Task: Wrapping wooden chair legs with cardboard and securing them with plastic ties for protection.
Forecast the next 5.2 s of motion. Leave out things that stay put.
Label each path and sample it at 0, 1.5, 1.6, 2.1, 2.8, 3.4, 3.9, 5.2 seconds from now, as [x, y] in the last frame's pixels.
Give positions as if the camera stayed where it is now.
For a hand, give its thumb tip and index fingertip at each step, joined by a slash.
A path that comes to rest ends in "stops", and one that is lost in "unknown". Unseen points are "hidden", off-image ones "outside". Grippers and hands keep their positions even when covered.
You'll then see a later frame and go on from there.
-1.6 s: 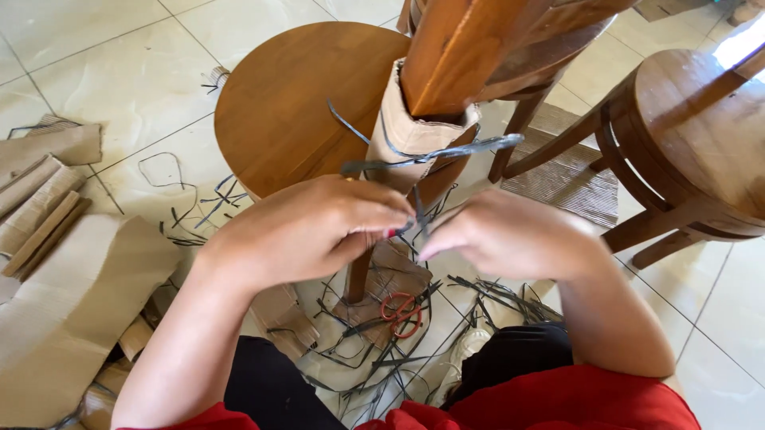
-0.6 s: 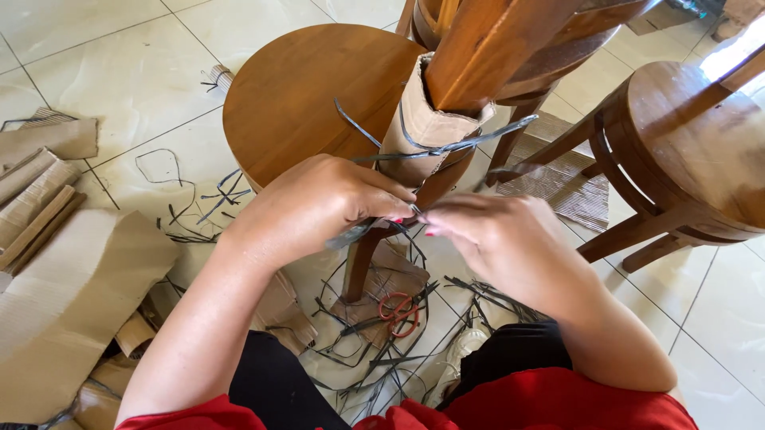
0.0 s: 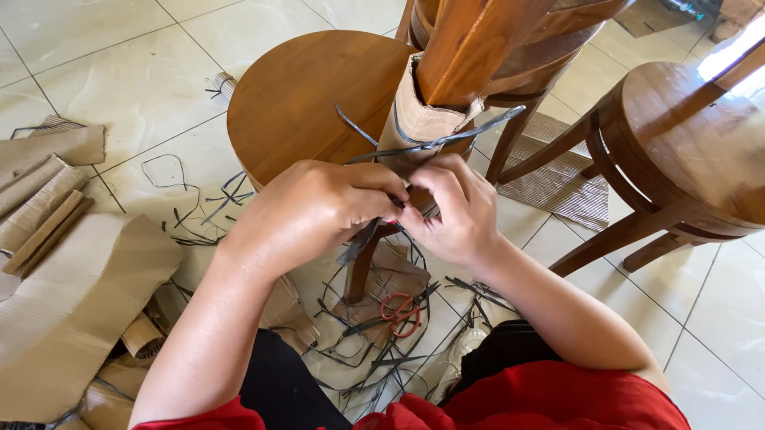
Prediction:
grey-blue plastic tie: [400, 205] [402, 217] [403, 218] [390, 213] [404, 194] [387, 187] [384, 184] [398, 190]
left hand: [361, 214]/[397, 217] [368, 221]/[391, 219] [369, 221]/[390, 216] [364, 222]/[382, 219] [353, 203]/[346, 224] [326, 194]/[323, 218] [315, 190]/[328, 195] [399, 192]/[398, 180]
right hand: [390, 196]/[416, 185] [432, 229]/[445, 239] [439, 236]/[444, 237] [450, 281]/[455, 298] [446, 227]/[442, 237] [436, 192]/[443, 204] [414, 172]/[429, 178] [440, 248]/[441, 257]

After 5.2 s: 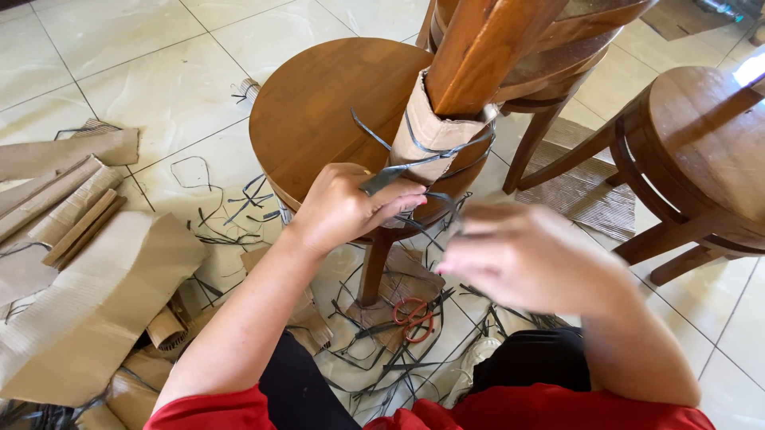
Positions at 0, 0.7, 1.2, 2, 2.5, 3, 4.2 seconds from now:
grey-blue plastic tie: [412, 195] [413, 193] [408, 186] [409, 192] [412, 196] [402, 186] [380, 168]
left hand: [414, 196]/[413, 184] [404, 190]/[412, 187] [402, 198]/[413, 153] [404, 198]/[389, 122] [403, 206]/[381, 161] [368, 190]/[330, 163] [416, 273]/[402, 278]
right hand: [455, 254]/[456, 263] [405, 216]/[419, 206] [421, 185]/[416, 189] [416, 196]/[415, 202] [425, 194]/[421, 198] [456, 160]/[456, 168] [443, 261]/[449, 259]

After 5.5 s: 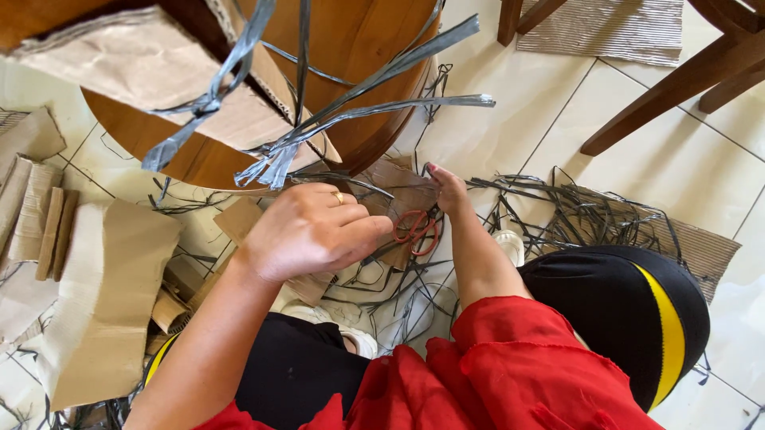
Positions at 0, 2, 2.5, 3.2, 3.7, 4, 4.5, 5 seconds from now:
grey-blue plastic tie: [287, 143] [287, 143] [362, 118] [289, 263] [310, 257] [314, 245] [306, 246] [304, 244]
dark plastic tie strip: [460, 183] [463, 184] [439, 186] [458, 325] [445, 347] [452, 335] [433, 334] [416, 329]
left hand: [378, 222]/[379, 228] [384, 246]/[382, 252] [365, 203]/[350, 109] [295, 288]/[290, 239] [314, 294]/[310, 250] [281, 316]/[316, 227] [259, 323]/[293, 235] [264, 312]/[300, 246]
right hand: [433, 166]/[433, 161] [463, 188]/[460, 183] [428, 154]/[423, 152] [388, 205]/[367, 211] [362, 238]/[343, 241] [362, 233]/[347, 233] [330, 244]/[337, 249] [332, 238]/[344, 247]

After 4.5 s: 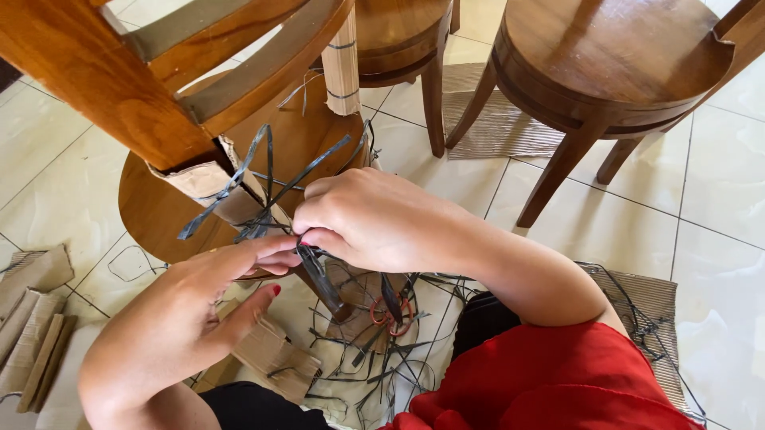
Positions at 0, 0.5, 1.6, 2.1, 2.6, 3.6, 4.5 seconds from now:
grey-blue plastic tie: [299, 242] [297, 247] [293, 243] [277, 243] [305, 248] [295, 229] [301, 224]
dark plastic tie strip: [390, 293] [382, 301] [382, 309] [378, 320] [431, 304] [376, 265] hidden
left hand: [268, 314]/[290, 240] [271, 308]/[295, 252] [276, 303]/[301, 256] [276, 294]/[283, 260] [304, 284]/[318, 264] [370, 305]/[335, 192] [327, 261]/[340, 252]
right hand: [314, 237]/[319, 242] [316, 240]/[325, 247] [325, 254]/[336, 256] [330, 263]/[328, 261] [362, 249]/[370, 255] [352, 223]/[341, 217] [377, 212]/[340, 147]

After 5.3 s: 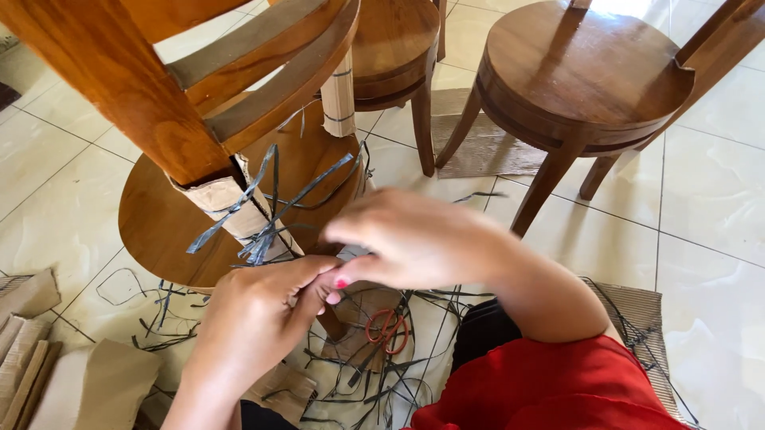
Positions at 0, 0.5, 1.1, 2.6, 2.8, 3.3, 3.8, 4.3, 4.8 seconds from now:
grey-blue plastic tie: [287, 242] [303, 240] [291, 210] stops
dark plastic tie strip: hidden hidden [376, 121] [407, 266] [413, 270] hidden hidden hidden hidden
rolled cardboard sleeve: [220, 383] [220, 383] [220, 383] [220, 383] [220, 383] [220, 383] [220, 383] [241, 382] [211, 315]
left hand: [322, 283]/[336, 272] [292, 283]/[303, 263] [214, 211]/[224, 166] unknown
right hand: [348, 277]/[342, 245] [391, 234]/[385, 245] [378, 123]/[369, 122] [419, 275]/[423, 268] [428, 276]/[428, 274] [413, 337]/[416, 323] [433, 319]/[430, 310] [441, 328]/[443, 326] [404, 310]/[407, 313]

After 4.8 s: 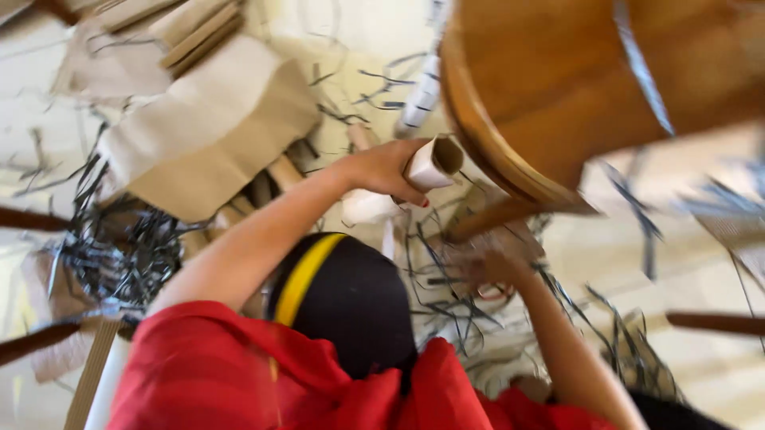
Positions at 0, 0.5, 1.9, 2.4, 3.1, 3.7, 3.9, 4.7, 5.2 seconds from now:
dark plastic tie strip: hidden hidden hidden hidden [560, 225] [506, 210] [496, 207] [485, 197] [514, 229]
rolled cardboard sleeve: [424, 170] [534, 206] [475, 228] [485, 213] [492, 215] [481, 216] [476, 216] [485, 213] [494, 227]
left hand: [422, 208]/[433, 164] [574, 260]/[541, 196] [460, 241]/[472, 224] [463, 186]/[457, 173] [511, 209]/[500, 187] [513, 207]/[499, 195] [510, 212]/[505, 196] [457, 193]/[454, 195] [495, 227]/[509, 224]
right hand: [475, 264]/[471, 265] [504, 278]/[503, 246] [509, 254]/[499, 236] [526, 216]/[533, 209] [556, 204]/[555, 207] [503, 207]/[514, 190] [490, 208]/[500, 187] [497, 220]/[509, 208] [519, 256]/[524, 260]

